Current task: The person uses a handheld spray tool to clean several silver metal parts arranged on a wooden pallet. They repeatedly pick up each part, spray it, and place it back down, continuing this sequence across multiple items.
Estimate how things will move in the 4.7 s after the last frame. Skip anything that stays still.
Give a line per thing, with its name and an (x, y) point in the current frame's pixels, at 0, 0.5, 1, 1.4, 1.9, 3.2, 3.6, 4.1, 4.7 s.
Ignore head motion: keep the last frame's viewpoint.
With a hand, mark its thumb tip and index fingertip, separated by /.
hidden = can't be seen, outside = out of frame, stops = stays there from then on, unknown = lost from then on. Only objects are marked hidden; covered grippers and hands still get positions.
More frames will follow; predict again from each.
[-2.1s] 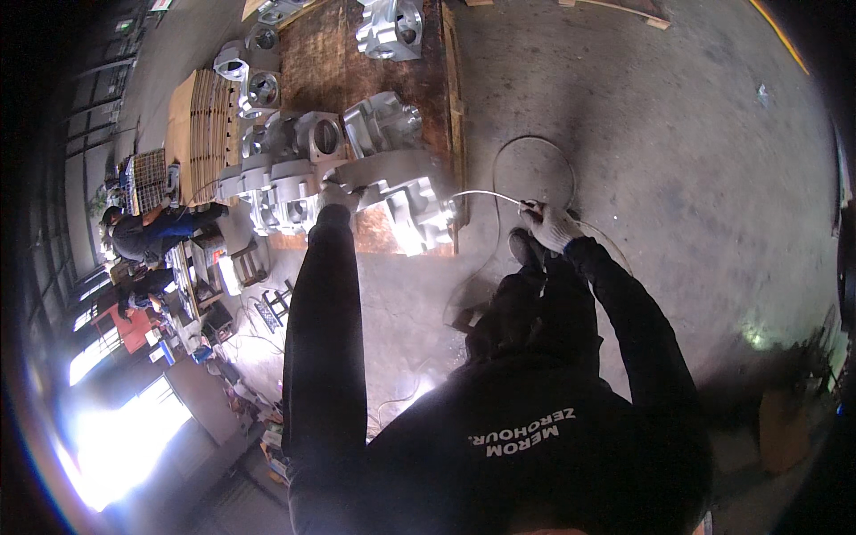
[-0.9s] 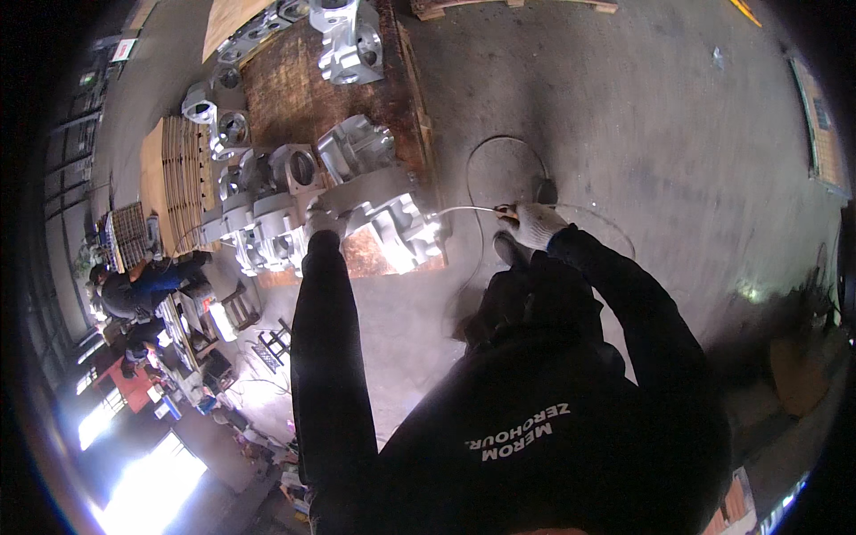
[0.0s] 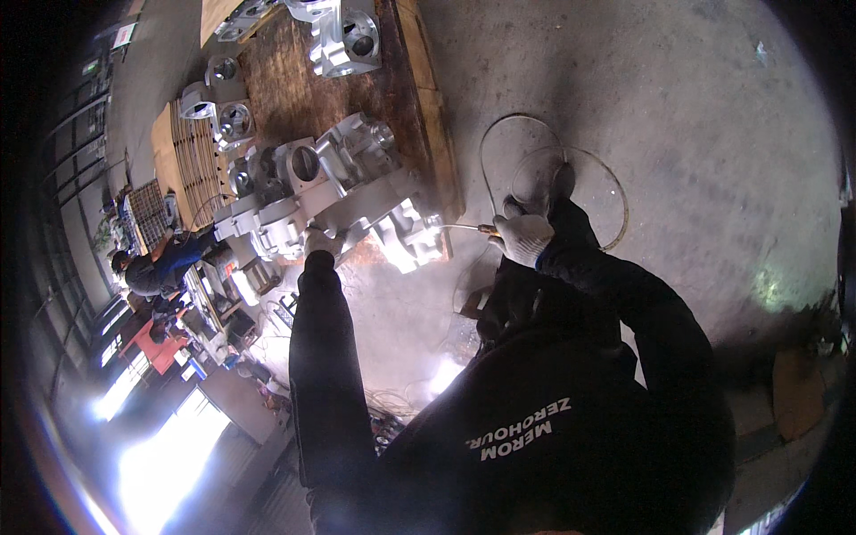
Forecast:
air blow gun with long curved nozzle: (487, 229) (523, 206) (500, 174) (489, 163) (480, 155) (452, 129) (440, 123) (487, 104) (516, 157)
left hand: (348, 231)/(313, 226) (359, 218)/(319, 206) (361, 219)/(323, 211) (364, 220)/(322, 216) (364, 220)/(320, 218) (364, 224)/(319, 221) (364, 219)/(329, 218) (356, 223)/(324, 230) (343, 235)/(359, 219)
right hand: (493, 235)/(503, 224) (527, 208)/(530, 203) (498, 164)/(503, 167) (485, 166)/(500, 180) (477, 159)/(495, 174) (452, 138)/(462, 131) (442, 131)/(454, 121) (484, 119)/(486, 116) (502, 151)/(510, 148)

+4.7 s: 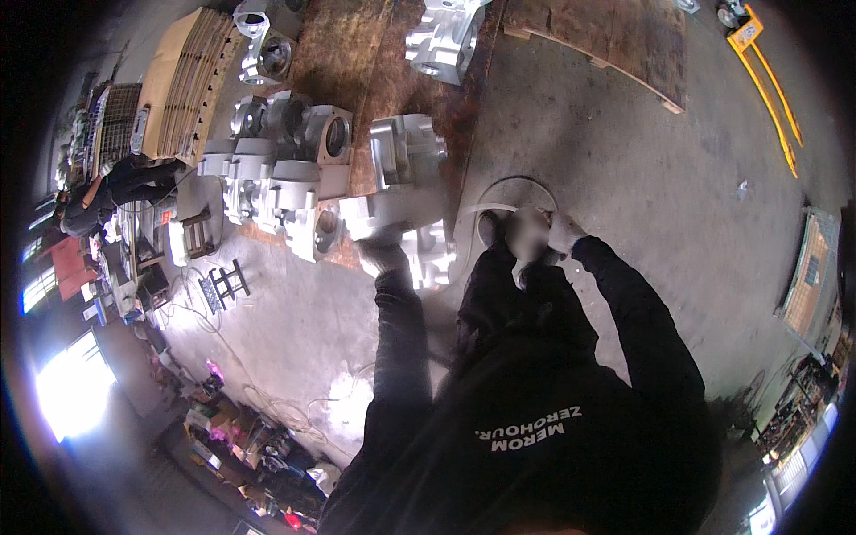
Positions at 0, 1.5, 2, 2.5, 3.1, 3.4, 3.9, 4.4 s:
air blow gun with long curved nozzle: (546, 218) (545, 223) (543, 213) (525, 234) (520, 257) (523, 254) (513, 252) (544, 252)
large silver metal housing: (405, 207) (425, 208) (424, 215) (424, 213) (425, 215) (431, 212) (424, 205) (421, 209)
left hand: (360, 230)/(381, 221) (355, 191)/(338, 191) (395, 207)/(365, 180) (396, 235)/(366, 176) (402, 234)/(372, 173) (402, 234)/(367, 173) (387, 228)/(361, 167) (391, 219)/(375, 167)
right hand: (539, 210)/(541, 209) (537, 236)/(535, 234) (535, 222)/(531, 229) (521, 239)/(517, 244) (514, 259)/(513, 274) (516, 258)/(514, 266) (501, 252)/(501, 259) (528, 259)/(528, 267)

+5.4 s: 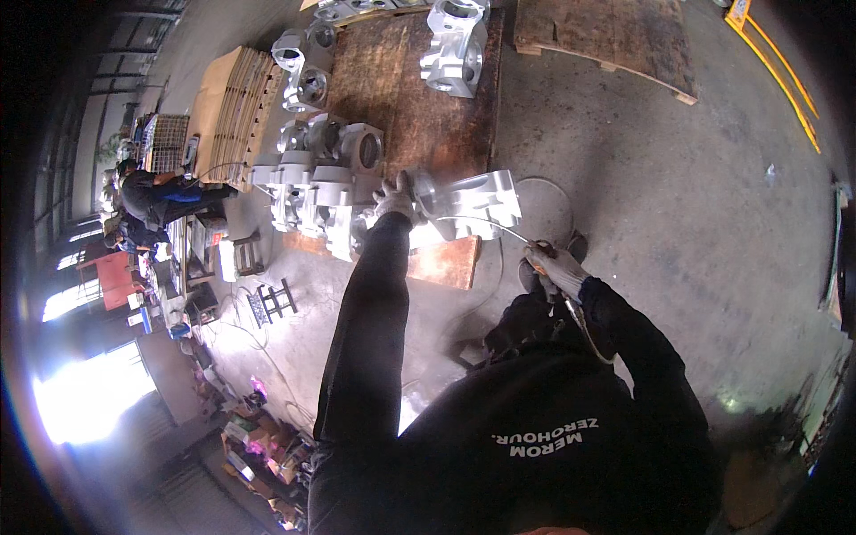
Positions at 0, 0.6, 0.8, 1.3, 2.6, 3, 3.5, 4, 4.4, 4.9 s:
air blow gun with long curved nozzle: (535, 246) (556, 245) (536, 226) (529, 218) (523, 195) (517, 186) (507, 192) (521, 198) (517, 189) (540, 217)
left hand: (425, 225)/(398, 171) (415, 222)/(401, 172) (415, 215)/(400, 172) (418, 217)/(402, 173) (437, 205)/(396, 172) (438, 212)/(398, 171) (435, 219)/(397, 175) (432, 221)/(399, 176) (430, 217)/(402, 177) (426, 226)/(396, 181)
right hand: (528, 249)/(536, 267) (547, 247)/(546, 253) (536, 232)/(540, 253) (527, 226)/(538, 249) (513, 204)/(525, 217) (509, 190)/(521, 208) (506, 191)/(513, 212) (517, 194)/(529, 220) (509, 185)/(520, 211) (537, 218)/(546, 240)

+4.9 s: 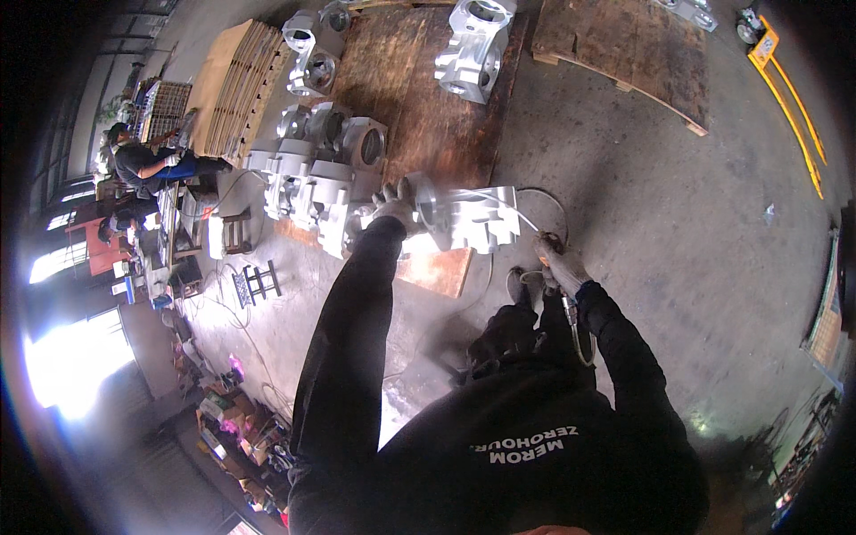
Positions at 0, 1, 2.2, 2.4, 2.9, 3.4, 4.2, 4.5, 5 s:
air blow gun with long curved nozzle: (544, 238) (543, 227) (592, 231) (570, 250) (575, 247) (527, 205) (633, 233) (609, 250) (597, 246)
left hand: (427, 230)/(402, 179) (450, 219)/(427, 167) unknown
right hand: (541, 239)/(547, 262) (534, 222)/(539, 235) (585, 243)/(601, 235) (568, 260)/(586, 247) (575, 263)/(574, 245) (521, 216)/(524, 212) (627, 240)/(622, 249) (606, 251)/(605, 262) (593, 246)/(598, 264)

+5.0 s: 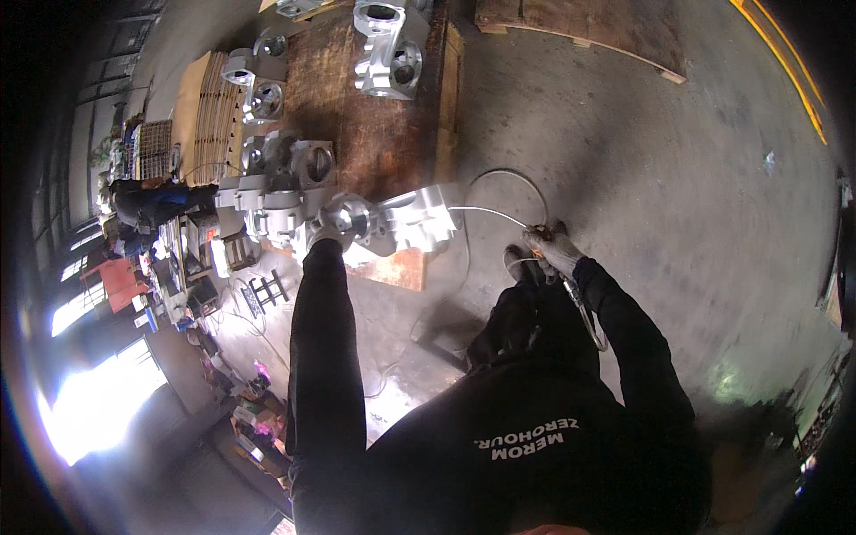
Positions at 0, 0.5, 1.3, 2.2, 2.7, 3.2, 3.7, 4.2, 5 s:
air blow gun with long curved nozzle: (534, 231) (536, 230) (536, 233) (544, 227) (545, 222) (554, 244) (556, 224) (447, 173) (355, 133)
large silver metal housing: (385, 222) (386, 223) (379, 227) (385, 223) (397, 222) (412, 222) (405, 201) (392, 202) (387, 189)
left hand: (356, 231)/(319, 205) (354, 234)/(315, 209) (346, 237)/(307, 212) (356, 232)/(316, 210) (342, 205)/(318, 208) (346, 216)/(339, 210) (384, 191)/(385, 201) (334, 197)/(331, 199) (424, 231)/(405, 221)
right hand: (528, 232)/(537, 250) (530, 230)/(535, 250) (530, 235)/(531, 236) (539, 231)/(542, 232) (545, 226)/(551, 242) (545, 254)/(542, 247) (550, 237)/(552, 228) (444, 181)/(452, 169) (358, 140)/(362, 121)

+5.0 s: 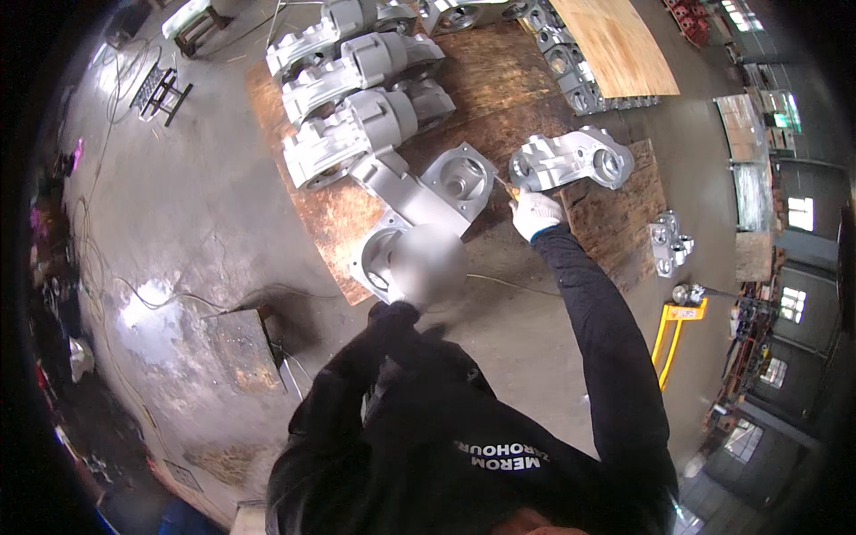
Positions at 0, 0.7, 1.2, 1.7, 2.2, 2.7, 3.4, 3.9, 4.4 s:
air blow gun with long curved nozzle: (512, 193) (436, 263) (411, 302) (478, 362) (430, 371) (407, 407) (388, 392) (392, 388) (391, 397)
left hand: (423, 278)/(418, 255) (389, 295)/(388, 288) (326, 381)/(321, 373) (307, 408)/(294, 392) (235, 313)/(236, 301) (240, 323)/(243, 317) (223, 308)/(226, 306) (272, 318)/(279, 310) (252, 306)/(256, 298)
right hand: (511, 203)/(526, 196) (442, 279)/(453, 261) (420, 306)/(426, 296) (479, 370)/(483, 360) (417, 374)/(420, 370) (403, 407)/(391, 417) (379, 397)/(371, 399) (382, 391)/(372, 397) (386, 400)/(378, 398)

